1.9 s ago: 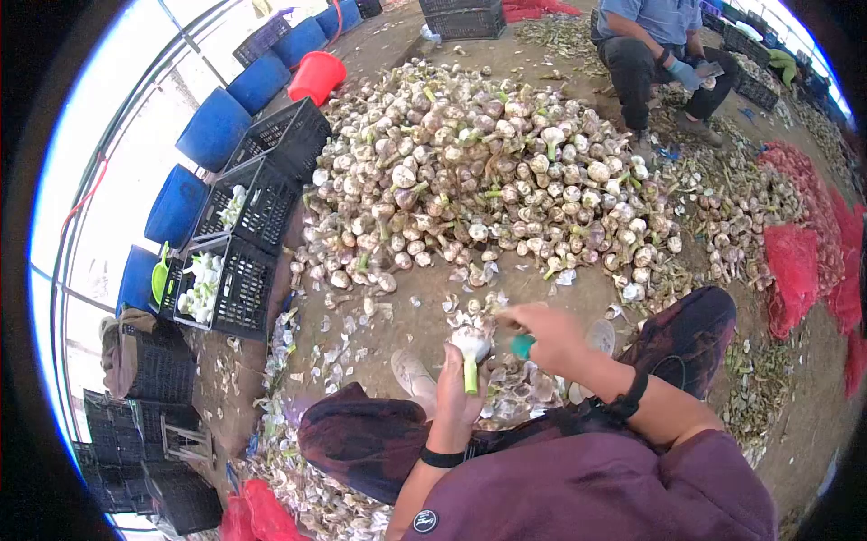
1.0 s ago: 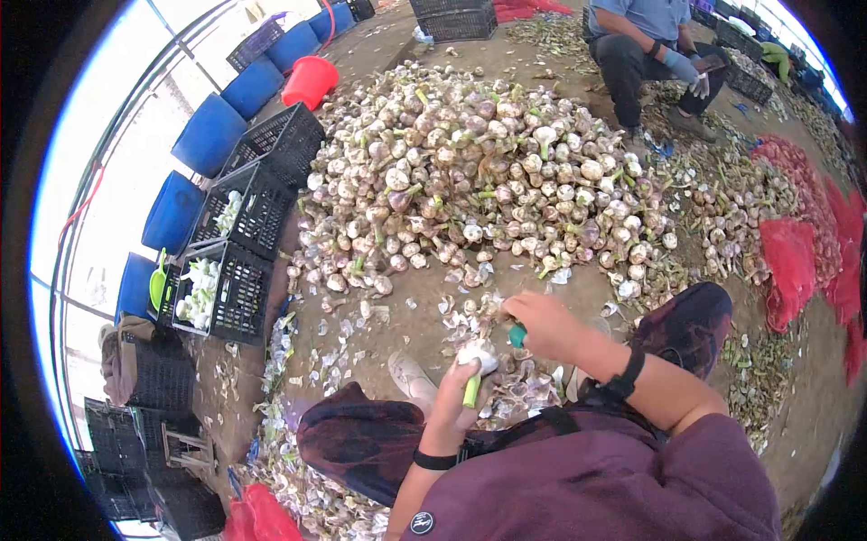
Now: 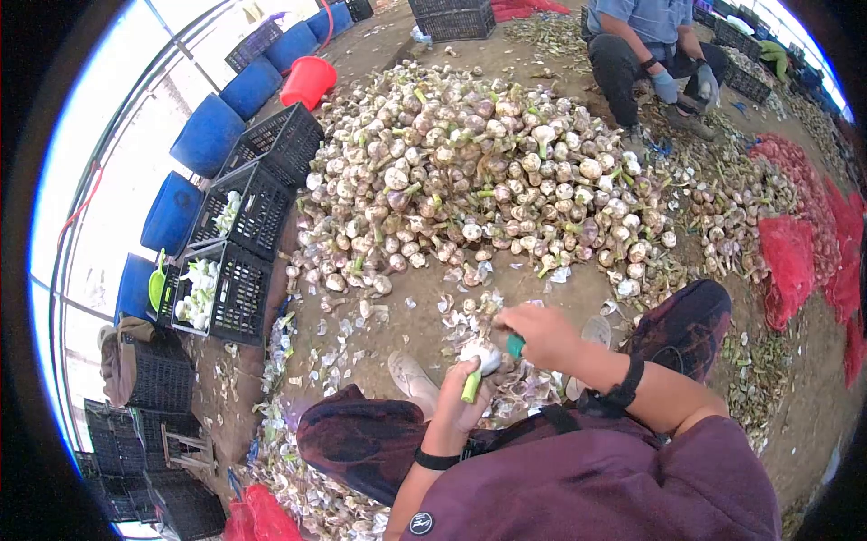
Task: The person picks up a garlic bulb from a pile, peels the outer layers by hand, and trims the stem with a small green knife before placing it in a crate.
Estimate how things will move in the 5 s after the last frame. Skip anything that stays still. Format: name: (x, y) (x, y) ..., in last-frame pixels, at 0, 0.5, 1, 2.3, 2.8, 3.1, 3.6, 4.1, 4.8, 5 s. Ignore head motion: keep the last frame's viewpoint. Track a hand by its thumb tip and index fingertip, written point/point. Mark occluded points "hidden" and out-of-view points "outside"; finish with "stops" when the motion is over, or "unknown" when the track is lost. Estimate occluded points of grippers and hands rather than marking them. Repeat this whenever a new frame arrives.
small green knife: (515, 345) (513, 364) (530, 331) (518, 364) (507, 373) (499, 370) (486, 366) (510, 359) (512, 366) (504, 370)
left hand: (473, 360)/(488, 350) (476, 362)/(493, 353) (497, 378)/(500, 353) (496, 378)/(485, 349) (493, 381)/(479, 348) (492, 378)/(475, 341) (482, 375)/(462, 342) (491, 371)/(466, 339) (506, 386)/(484, 342) (508, 385)/(476, 338)
right hand: (512, 337)/(505, 326) (511, 361)/(503, 350) (532, 323)/(521, 311) (517, 359)/(503, 347) (508, 358)/(506, 352) (530, 329)/(523, 319) (488, 362)/(480, 350) (500, 358)/(500, 334) (494, 370)/(498, 350) (489, 372)/(494, 349)

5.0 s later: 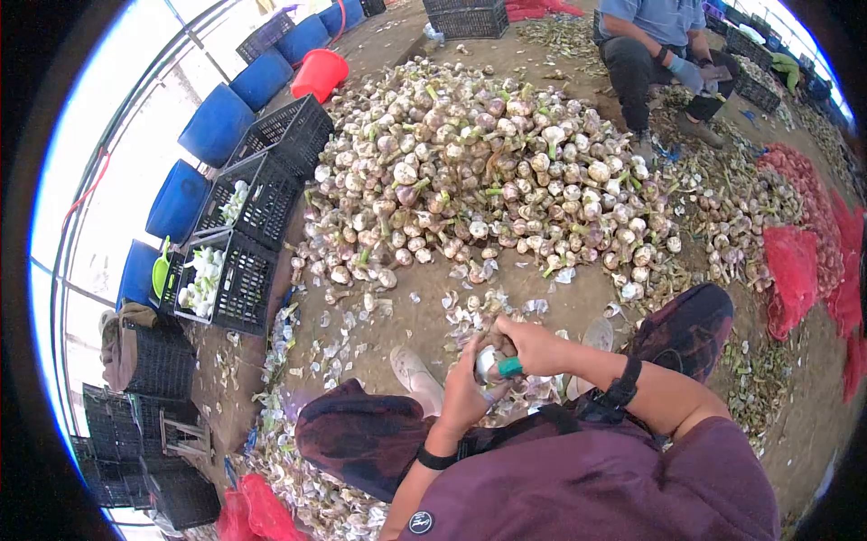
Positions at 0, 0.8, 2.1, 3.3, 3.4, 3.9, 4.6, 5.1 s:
white garlic bulb with green stem: (489, 362) (486, 359) (488, 367) (481, 364) (471, 360) (447, 357) (182, 253) hidden
small green knife: (508, 367) (513, 359) (513, 368) (519, 331) (523, 339) (486, 359) (398, 298) hidden
left hand: (511, 381)/(481, 333) (508, 376)/(472, 332) (504, 385)/(485, 344) (496, 373)/(476, 342) (482, 366)/(467, 343) (419, 357)/(434, 346) (391, 371)/(393, 367) (410, 365)/(402, 360)
right hand: (493, 368)/(498, 345) (491, 359)/(497, 346) (500, 375)/(498, 351) (523, 326)/(517, 314) (521, 340)/(512, 329) (472, 362)/(474, 369) (384, 300)/(382, 292) (477, 385)/(487, 360)

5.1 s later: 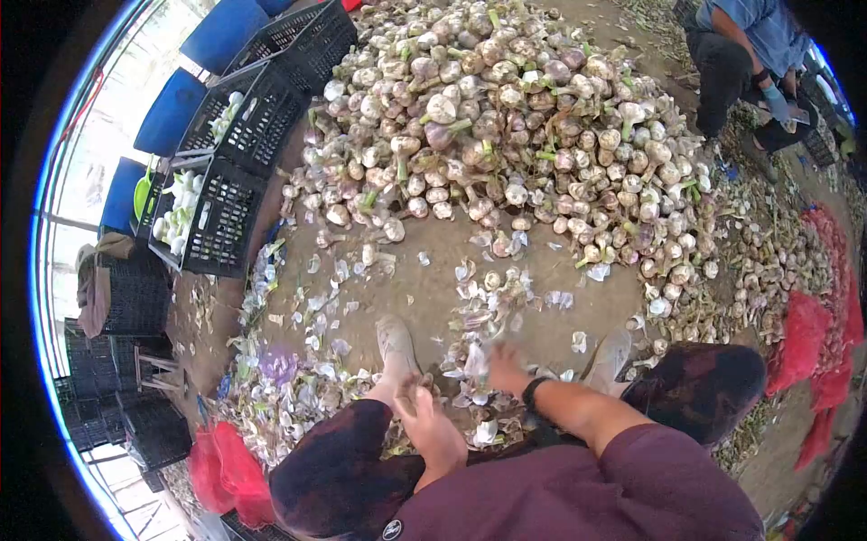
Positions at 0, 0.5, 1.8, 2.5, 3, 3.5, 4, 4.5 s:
small green knife: hidden hidden (598, 390) (558, 397) (575, 412) (634, 353) (565, 420) (563, 410)
small garlic bulb with short stem: (492, 281) (492, 281) (526, 357) (519, 370) (526, 369) (534, 389) (511, 372) (526, 385)
left hand: (421, 389)/(410, 376) (437, 380)/(421, 365) (546, 396)/(530, 351) (541, 425)/(518, 384) (508, 394)/(541, 384) (534, 436)/(543, 393) (518, 410)/(518, 384) (526, 422)/(534, 400)
right hand: (479, 376)/(494, 349) (494, 333)/(492, 320) (577, 389)/(573, 360) (538, 390)/(538, 388) (557, 405)/(558, 389) (619, 343)/(618, 322) (557, 409)/(554, 402) (567, 396)/(563, 385)

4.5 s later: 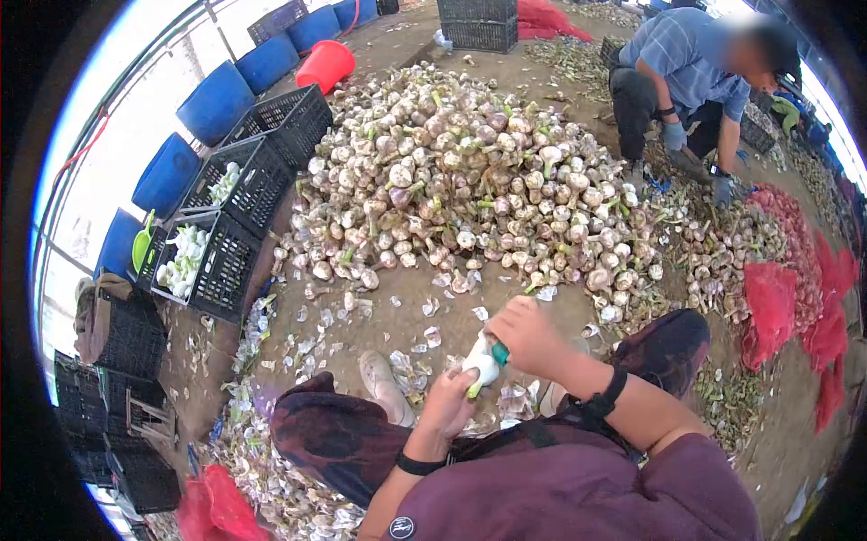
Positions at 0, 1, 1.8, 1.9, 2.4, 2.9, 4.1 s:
small green knife: (499, 353) (504, 352) (323, 283) (304, 275) (557, 299) (506, 328) (501, 348)
small garlic bulb with short stem: (481, 367) (463, 357) (197, 174) (188, 149) hidden hidden hidden
garlic bulb with pale stem: hidden hidden hidden hidden (559, 288) (477, 329) (472, 346)
left hand: (473, 371)/(481, 361) (472, 374)/(446, 346) (404, 366)/(378, 357) (404, 367)/(379, 354) (465, 345)/(453, 331) (464, 338)/(470, 335) (484, 365)/(460, 331)
right hand: (499, 341)/(493, 331) (492, 351)/(481, 323) (259, 232)/(250, 216) (302, 275)/(295, 269) (559, 299)/(567, 293) (493, 331)/(487, 324) (484, 339)/(486, 340)

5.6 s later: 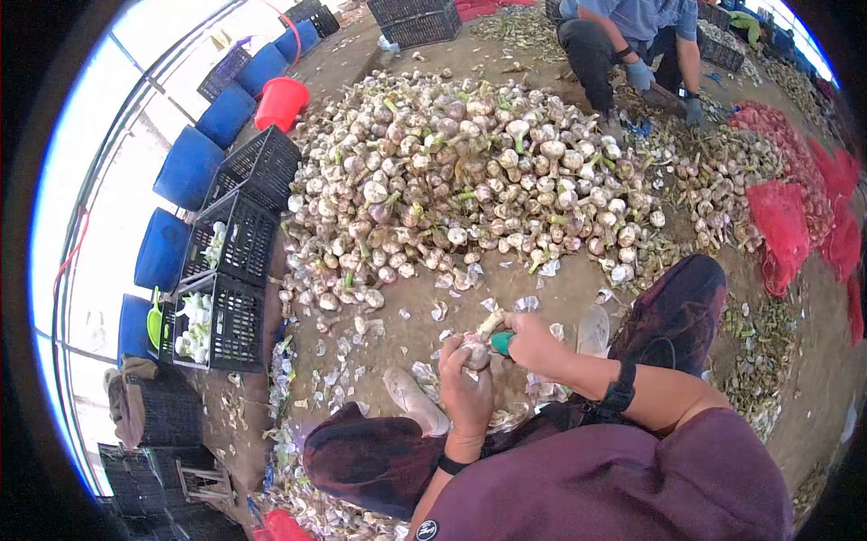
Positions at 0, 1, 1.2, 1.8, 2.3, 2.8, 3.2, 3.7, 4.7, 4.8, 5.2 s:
small green knife: (500, 342) (507, 350) (510, 350) (507, 364) (548, 281) (486, 371) (483, 373) (495, 351) (493, 349) (509, 331) (503, 357)
garlic bulb with pale stem: (475, 352) (474, 351) (477, 350) (467, 356) (476, 370) (462, 368) (458, 369) (481, 374) (484, 368) (486, 373) (475, 365)
left hand: (484, 365)/(464, 348) (487, 368)/(464, 335) (486, 370)/(467, 335) (463, 364)/(456, 342) (458, 378)/(465, 353) (445, 362)/(456, 353) (446, 365)/(455, 354) (470, 375)/(476, 361) (492, 385)/(469, 349) (493, 390)/(462, 345) (493, 378)/(454, 340)
right hand: (492, 340)/(484, 341) (490, 347)/(493, 336) (496, 349)/(494, 336) (489, 367)/(482, 352) (521, 298)/(514, 296) (488, 364)/(474, 352) (484, 365)/(476, 357) (495, 340)/(490, 334) (495, 339)/(487, 329) (512, 325)/(505, 314) (488, 360)/(481, 337)

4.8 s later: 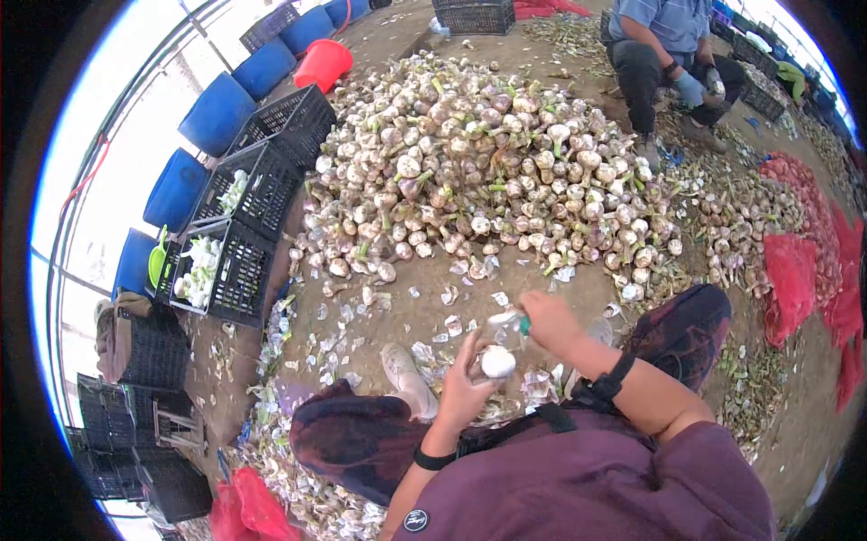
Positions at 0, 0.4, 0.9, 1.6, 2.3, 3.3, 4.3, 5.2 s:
small green knife: (524, 325) (517, 348) (503, 358) (514, 350) (501, 339) hidden (507, 327) (508, 337)
garlic bulb with pale stem: (497, 361) (488, 351) (480, 349) (471, 347) (479, 353) hidden hidden hidden
small garlic bulb with yellow-green stem: hidden hidden hidden hidden hidden (559, 253) (483, 331) (484, 337)
left hand: (500, 379)/(478, 329) (503, 368)/(472, 323) (499, 366)/(465, 328) (490, 361)/(457, 328) (487, 366)/(451, 338) (483, 338)/(472, 326) (493, 344)/(472, 318) (490, 354)/(469, 325)
right hand: (529, 319)/(523, 307) (502, 348)/(498, 325) (492, 352)/(493, 334) (496, 341)/(496, 332) (486, 344)/(483, 342) (548, 283)/(543, 275) (490, 316)/(493, 308) (486, 332)/(495, 329)

